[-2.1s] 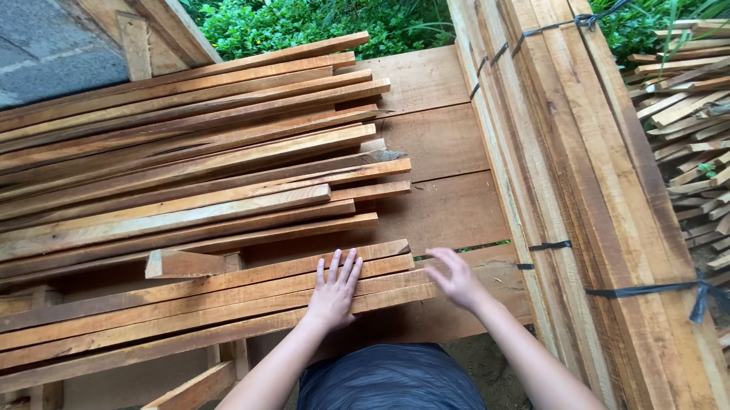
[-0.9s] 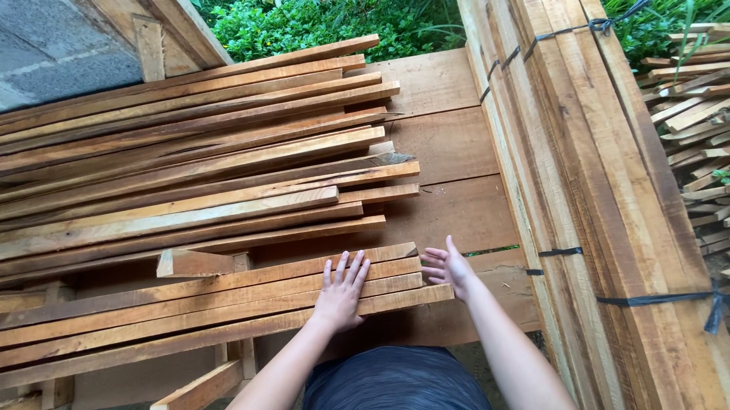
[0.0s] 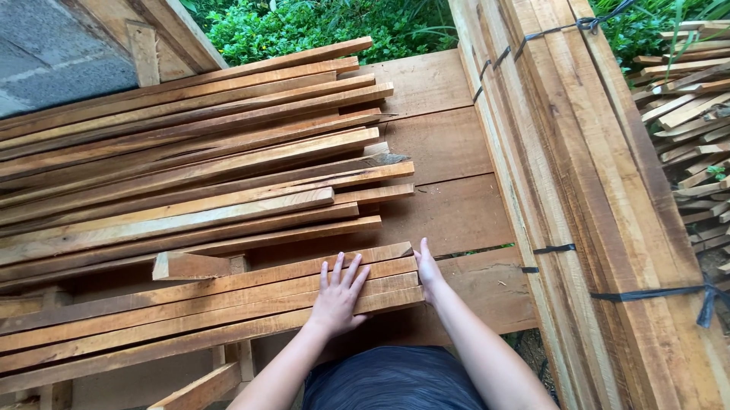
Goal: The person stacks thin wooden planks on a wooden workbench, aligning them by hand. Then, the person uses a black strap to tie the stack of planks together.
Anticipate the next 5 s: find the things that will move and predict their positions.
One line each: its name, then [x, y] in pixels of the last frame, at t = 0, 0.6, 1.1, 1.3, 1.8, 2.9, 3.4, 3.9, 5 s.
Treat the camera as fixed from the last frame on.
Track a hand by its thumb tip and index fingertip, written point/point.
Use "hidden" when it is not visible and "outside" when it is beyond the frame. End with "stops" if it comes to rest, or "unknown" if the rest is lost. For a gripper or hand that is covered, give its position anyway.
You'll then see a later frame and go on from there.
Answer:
stack of thin wooden planks: [160, 321] [159, 320] [143, 328] [125, 339] [128, 333] [51, 360] [99, 339] [110, 333] [91, 341]
left hand: [363, 318]/[367, 268] [372, 313]/[370, 274] [367, 312]/[362, 276] [327, 289]/[321, 262] [167, 370]/[144, 315] [112, 373]/[91, 326] [85, 376]/[73, 322] [86, 377]/[74, 325] [108, 374]/[71, 329]
right hand: [427, 238]/[401, 249] [417, 253]/[403, 267] [414, 257]/[419, 254] [352, 283]/[358, 265] [251, 336]/[273, 294] [13, 390]/[32, 350] [83, 383]/[102, 329] [115, 367]/[114, 320] [79, 369]/[100, 304]

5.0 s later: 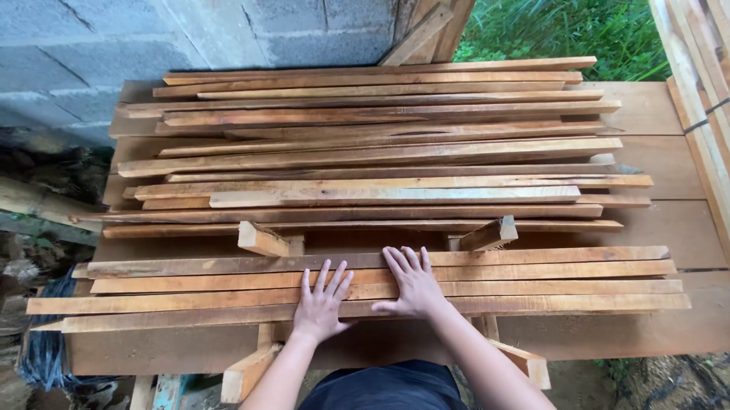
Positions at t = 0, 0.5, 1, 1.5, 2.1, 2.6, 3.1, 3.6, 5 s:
stack of thin wooden planks: [365, 286] [369, 288] [365, 299] [358, 303] [311, 306] [277, 314] [259, 319] [257, 319] [335, 315]
left hand: [352, 325]/[349, 271] [365, 248]/[351, 266] [360, 259]/[347, 275] [361, 301]/[345, 274] [258, 374]/[253, 368] [186, 337]/[200, 336] [180, 343]/[195, 337] [173, 347]/[197, 338] [335, 338]/[322, 296]
right hand: [371, 310]/[388, 249] [369, 272]/[401, 262] [371, 284]/[399, 277] [369, 279]/[393, 264] [263, 298]/[263, 271] [186, 303]/[218, 297] [173, 302]/[205, 285] [160, 302]/[186, 299] [374, 296]/[390, 270]

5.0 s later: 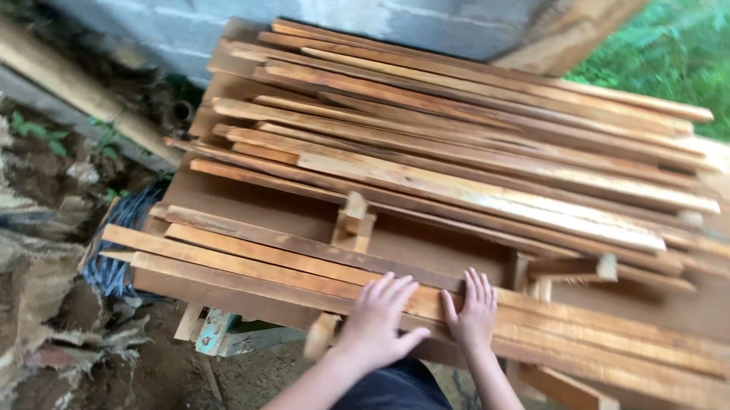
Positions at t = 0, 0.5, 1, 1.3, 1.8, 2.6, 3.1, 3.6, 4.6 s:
stack of thin wooden planks: [411, 305] [428, 294] [433, 292] [433, 294] [431, 294] [437, 295] [437, 294] [441, 295] [429, 297]
left hand: [426, 331]/[414, 284] [420, 332]/[447, 278] [421, 330]/[448, 277] [419, 331]/[446, 277] [419, 331]/[446, 277] [418, 332]/[445, 277] [419, 330]/[446, 276] [417, 328]/[446, 274] [422, 316]/[451, 298]
right hand: [444, 295]/[468, 274] [496, 332]/[484, 335] [479, 344]/[478, 335] [476, 342]/[477, 332] [455, 340]/[454, 332] [435, 334]/[434, 327] [439, 335]/[435, 329] [441, 328]/[428, 320] [430, 250]/[444, 275]

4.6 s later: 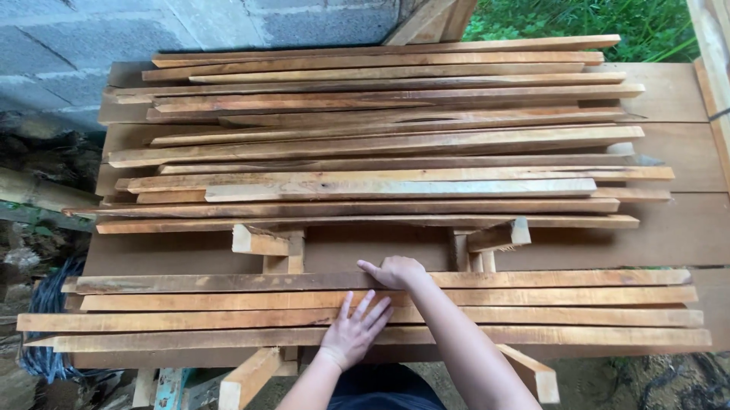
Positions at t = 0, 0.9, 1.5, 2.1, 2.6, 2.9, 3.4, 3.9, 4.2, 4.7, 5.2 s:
stack of thin wooden planks: [371, 310] [368, 317] [395, 306] [434, 302] [428, 307] [415, 314] [384, 311] [362, 313] [329, 323] [301, 325] [295, 321]
left hand: [369, 330]/[390, 307] [387, 350]/[390, 308] [456, 280]/[434, 259] [497, 269]/[460, 274] [497, 279]/[459, 278] [486, 280]/[460, 269] [409, 344]/[405, 306] [408, 350]/[399, 318] [297, 405]/[296, 403] [189, 332]/[208, 347] [199, 332]/[205, 340]
right hand: [360, 263]/[386, 281] [366, 275]/[377, 283] [463, 351]/[445, 365] [510, 313]/[478, 305] [512, 320]/[485, 312] [482, 327]/[454, 331] [357, 285]/[393, 286] [348, 293]/[374, 286] [283, 315]/[273, 282] [198, 311]/[233, 282] [194, 316]/[230, 292]

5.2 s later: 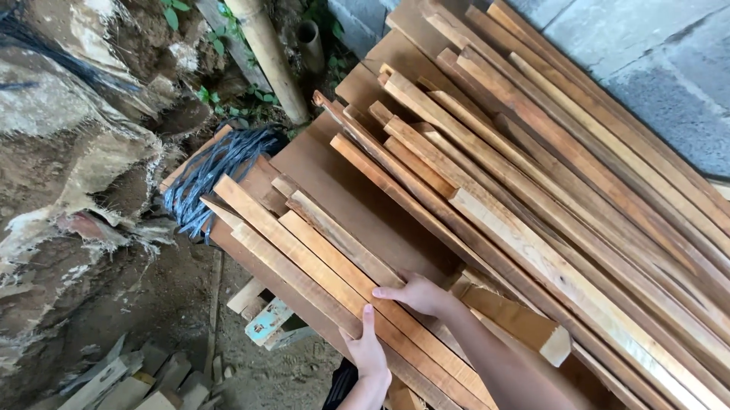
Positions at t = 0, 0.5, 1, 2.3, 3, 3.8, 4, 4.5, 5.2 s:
black tying strap: hidden hidden hidden hidden [255, 219] [312, 310] [424, 278] [406, 249] [419, 284]
left hand: [368, 310]/[351, 308] [365, 311]/[348, 311] [369, 302]/[349, 307] [211, 235]/[216, 227] [215, 231]/[216, 227] [217, 232]/[220, 228] [220, 237]/[221, 232] [299, 289]/[290, 288] [313, 287]/[350, 283]
right hand: [377, 293]/[395, 280] [375, 292]/[396, 277] [377, 285]/[388, 275] [226, 241]/[243, 242] [247, 235]/[246, 231] [320, 335]/[317, 331] [435, 291]/[422, 291] [407, 257]/[405, 247] [369, 278]/[383, 259]

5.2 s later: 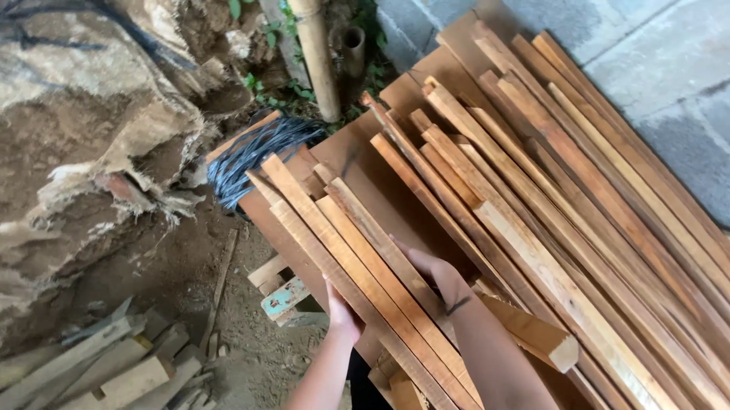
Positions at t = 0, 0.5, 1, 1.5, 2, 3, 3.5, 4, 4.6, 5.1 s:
black tying strap: [431, 285] [428, 260] [346, 321] [426, 293] [421, 281] [453, 300] [447, 303] [460, 319] [441, 298] [426, 321]
left hand: [326, 269]/[360, 274] [347, 303]/[355, 296] [324, 328]/[340, 329] [356, 331]/[361, 334] [424, 302]/[423, 302] [403, 352]/[409, 346] [393, 353]/[398, 348] [424, 388]/[427, 374] [461, 316]/[452, 308] [457, 314]/[446, 303]
right hand: [388, 267]/[400, 254] [421, 258]/[426, 256] [439, 272]/[435, 272] [440, 284]/[437, 283] [423, 286]/[418, 290] [447, 300]/[439, 292] [444, 310]/[437, 305] [454, 315]/[446, 307] [429, 316]/[425, 312] [447, 298]/[442, 298]

